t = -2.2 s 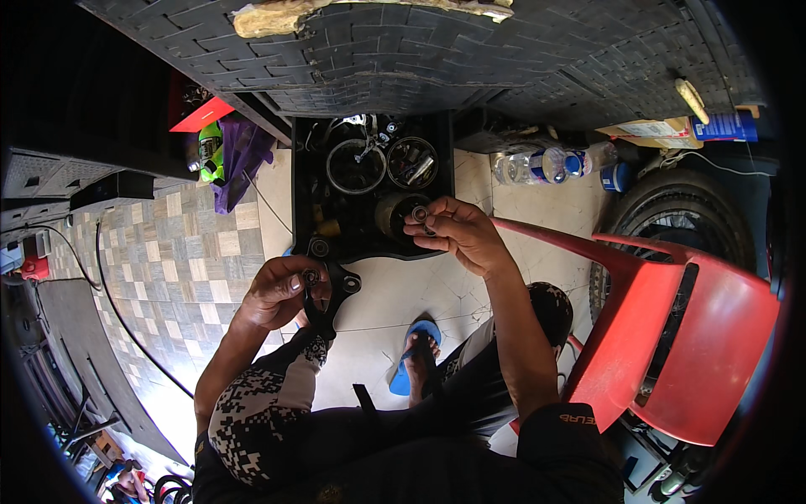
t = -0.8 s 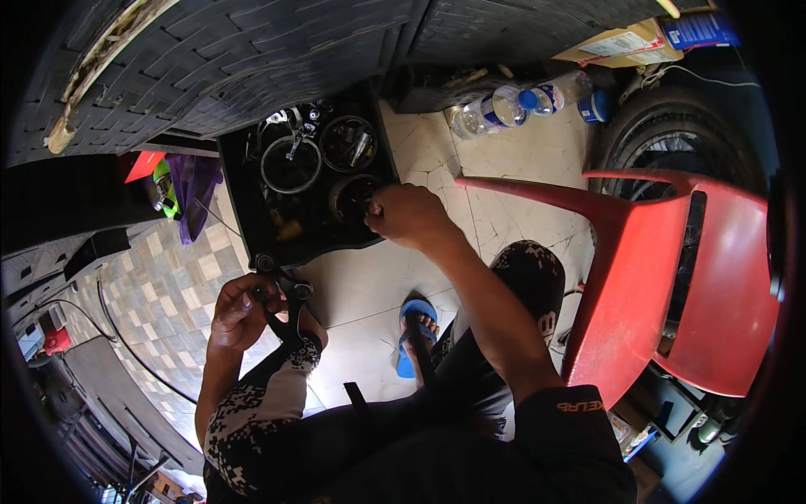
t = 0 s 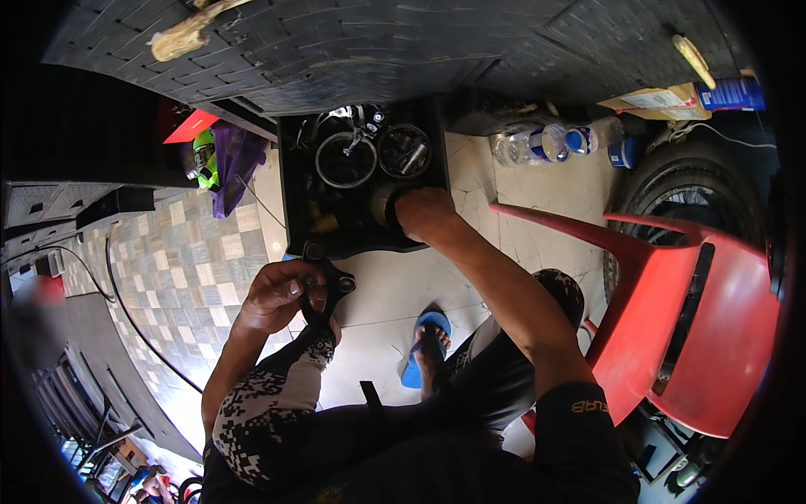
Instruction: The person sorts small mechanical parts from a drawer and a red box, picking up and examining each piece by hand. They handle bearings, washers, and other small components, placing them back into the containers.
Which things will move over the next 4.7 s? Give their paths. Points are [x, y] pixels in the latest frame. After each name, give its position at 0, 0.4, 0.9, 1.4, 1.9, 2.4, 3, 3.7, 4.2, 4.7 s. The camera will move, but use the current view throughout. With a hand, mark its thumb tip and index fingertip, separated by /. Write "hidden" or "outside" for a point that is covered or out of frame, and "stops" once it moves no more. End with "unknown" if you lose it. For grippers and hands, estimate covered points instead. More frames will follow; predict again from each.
black bicycle suspension link: [322, 285] [319, 284] [318, 286] [318, 285] [280, 276] [264, 270] [265, 264] [274, 267] [276, 263] [313, 235]
dark grimy round container: [393, 208] [393, 208] [393, 208] [393, 208] [364, 213] [337, 215] [334, 217] [334, 217] [334, 217] hidden
clear plastic bag of bearings: hidden hidden hidden hidden hidden [398, 199] [398, 199] [406, 194] [405, 183] [379, 202]
left hand: [294, 285]/[318, 276] [290, 286]/[316, 278] [289, 289]/[315, 280] [288, 289]/[315, 280] [255, 281]/[278, 269] [281, 290]/[277, 269] [287, 290]/[281, 274] [296, 294]/[289, 274] [299, 288]/[291, 267] [334, 248]/[320, 218]
right hand: [415, 220]/[411, 220] [415, 224]/[409, 222] [451, 194]/[445, 186] [421, 197]/[420, 199] [393, 202]/[402, 201] [346, 265]/[341, 239] [362, 228]/[361, 212] [423, 198]/[426, 188] [435, 164]/[413, 145] [410, 177]/[388, 160]

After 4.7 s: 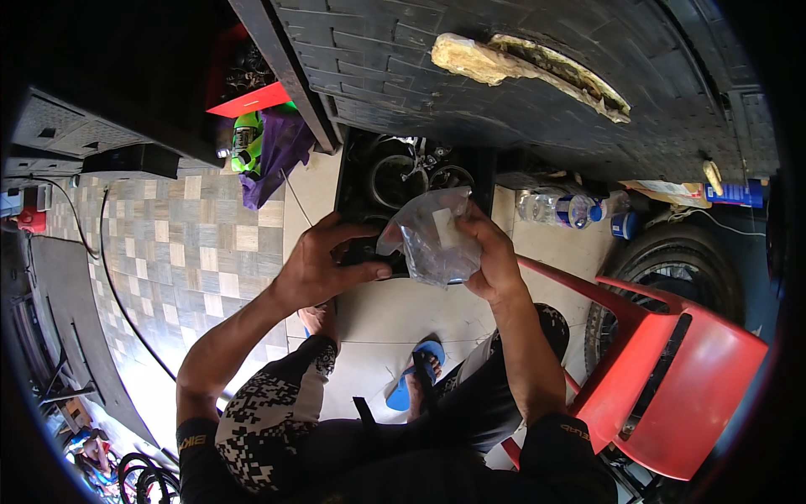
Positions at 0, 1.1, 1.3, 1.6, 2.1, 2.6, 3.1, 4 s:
black bicycle suspension link: [359, 252] [343, 291] [340, 291] [343, 288] [345, 291] [345, 294] [345, 297] [344, 304]
clear plastic bag of bearings: [432, 236] [400, 201] [399, 200] [392, 202] [397, 213] [397, 212] [399, 215] [405, 220]
left hand: [380, 269]/[368, 237] [360, 246]/[367, 244] [356, 239]/[362, 242] [364, 238]/[364, 240] [366, 250]/[366, 244] [366, 251]/[368, 247] [365, 251]/[370, 249] [363, 260]/[376, 255]
right hand: [463, 219]/[442, 198] [421, 231]/[419, 200] [418, 237]/[418, 204] [413, 245]/[413, 207] [399, 246]/[399, 225] [403, 239]/[401, 226] [405, 238]/[399, 229] [423, 222]/[418, 214]

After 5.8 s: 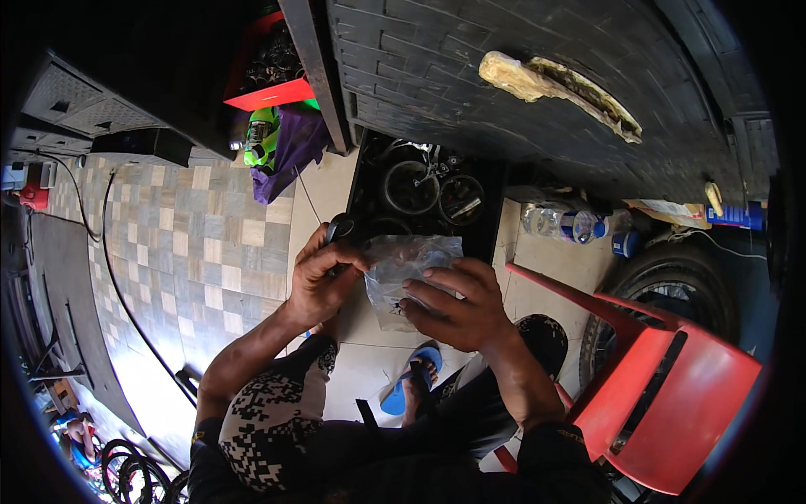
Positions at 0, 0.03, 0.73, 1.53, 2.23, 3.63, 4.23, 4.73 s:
black bicycle suspension link: [339, 239] [339, 239] [308, 240] [320, 240] [333, 242] [336, 242] [344, 245] [351, 242]
clear plastic bag of bearings: [409, 271] [409, 271] [405, 217] [375, 182] stops
silver metal axle pin: [467, 208] [467, 208] [467, 208] hidden hidden [387, 251] stops
left hand: [361, 264]/[365, 265] [361, 264]/[364, 265] [310, 225]/[306, 218] [320, 229]/[317, 221] [336, 229]/[334, 223] [339, 232]/[338, 217] [346, 238]/[346, 224] [351, 235]/[352, 220]
right hand: [419, 306]/[416, 310] [419, 304]/[415, 308] [425, 233]/[424, 197] [456, 201]/[458, 202] [448, 202]/[459, 188] [385, 267]/[395, 251] [472, 206]/[482, 202] [415, 253]/[427, 253]

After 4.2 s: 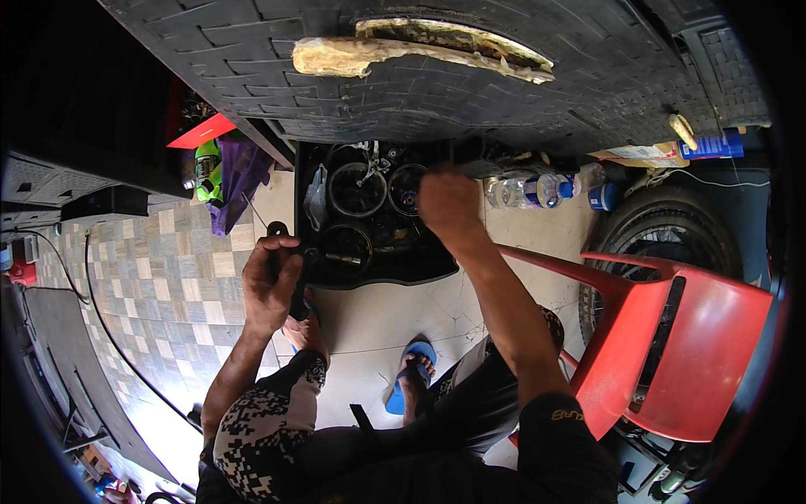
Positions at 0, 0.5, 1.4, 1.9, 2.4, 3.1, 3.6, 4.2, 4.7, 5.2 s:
blue ring spacer: [411, 199] [411, 199] [430, 185] [442, 176] hidden hidden hidden hidden hidden hidden
black and yellow small part: hidden hidden hidden [420, 197] [420, 197] hidden hidden [460, 181] [382, 246] hidden
right hand: [425, 198]/[436, 191] [374, 258]/[388, 255] [415, 201]/[411, 201] [444, 179]/[454, 173] [339, 267]/[347, 253] [416, 201]/[411, 203] [416, 201]/[416, 202] [464, 187]/[465, 186] [387, 251]/[383, 239] [370, 248]/[360, 229]

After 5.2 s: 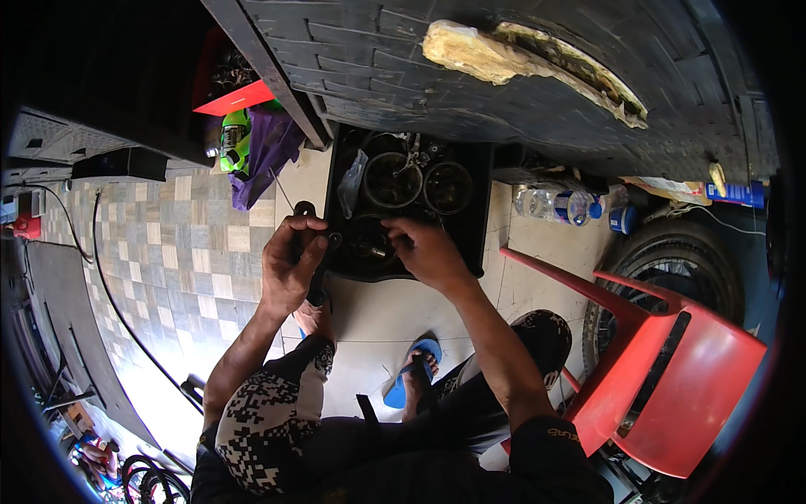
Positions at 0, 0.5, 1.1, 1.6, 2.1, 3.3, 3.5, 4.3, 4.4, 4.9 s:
right hand: [396, 240]/[389, 220] [463, 189]/[464, 182] [452, 193]/[449, 193] [416, 241]/[421, 219] [393, 247]/[397, 220] [443, 200]/[442, 197] [452, 200]/[452, 198] [454, 199]/[453, 197] [456, 197]/[457, 197] [454, 199]/[447, 197]

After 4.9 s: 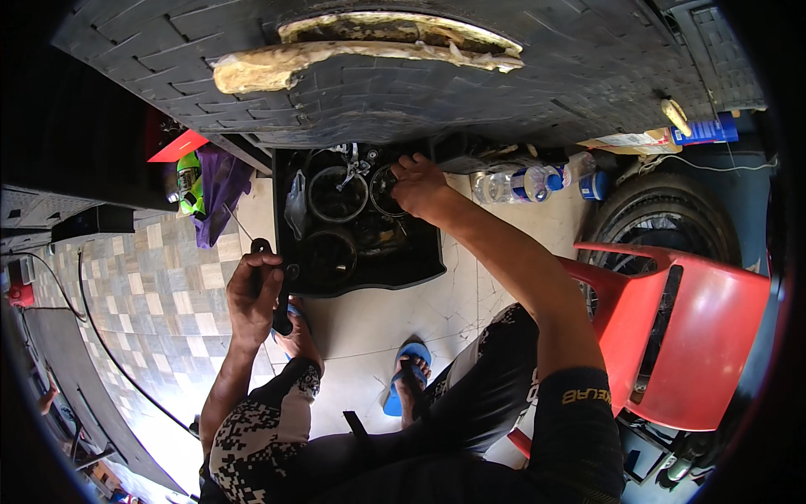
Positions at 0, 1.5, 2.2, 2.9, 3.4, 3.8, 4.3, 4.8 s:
round tub of mixed small parts: [392, 190] [392, 190] [392, 190] [392, 190] [391, 191] [395, 221] [386, 249] [385, 248]
right hand: [408, 201]/[402, 199] [403, 197]/[399, 196] [411, 191]/[413, 193] [416, 221]/[410, 219] [403, 234]/[402, 231] [390, 250]/[398, 244] [386, 233]/[393, 227] [350, 170]/[381, 158]

